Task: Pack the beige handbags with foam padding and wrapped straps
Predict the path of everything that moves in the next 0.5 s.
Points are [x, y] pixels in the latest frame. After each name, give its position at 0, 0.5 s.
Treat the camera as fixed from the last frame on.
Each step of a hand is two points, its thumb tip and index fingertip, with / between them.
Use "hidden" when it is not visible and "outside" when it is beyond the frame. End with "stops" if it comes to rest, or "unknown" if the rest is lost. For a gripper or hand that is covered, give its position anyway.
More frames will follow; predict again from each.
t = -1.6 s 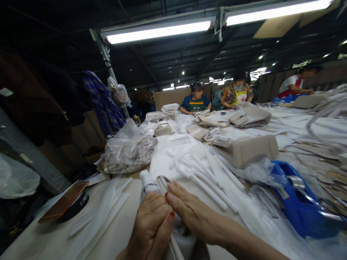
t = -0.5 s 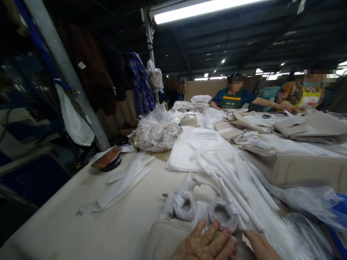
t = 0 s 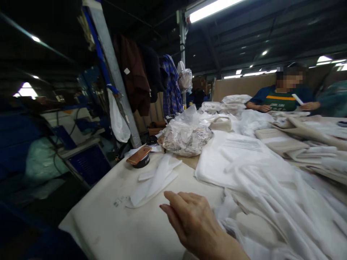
white foam strip: [157, 176] [160, 169]
right hand: [163, 208]/[165, 209] [178, 224]/[173, 216]

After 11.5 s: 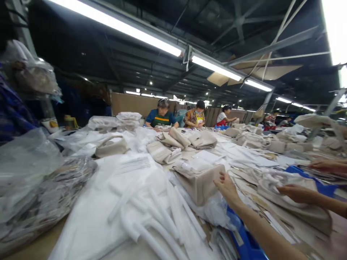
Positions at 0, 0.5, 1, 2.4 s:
beige handbag with wrapped straps: [200, 179] [200, 179] [198, 183] outside
right hand: [211, 175]/[211, 173] [229, 162]/[225, 167] [225, 159]/[222, 164] outside

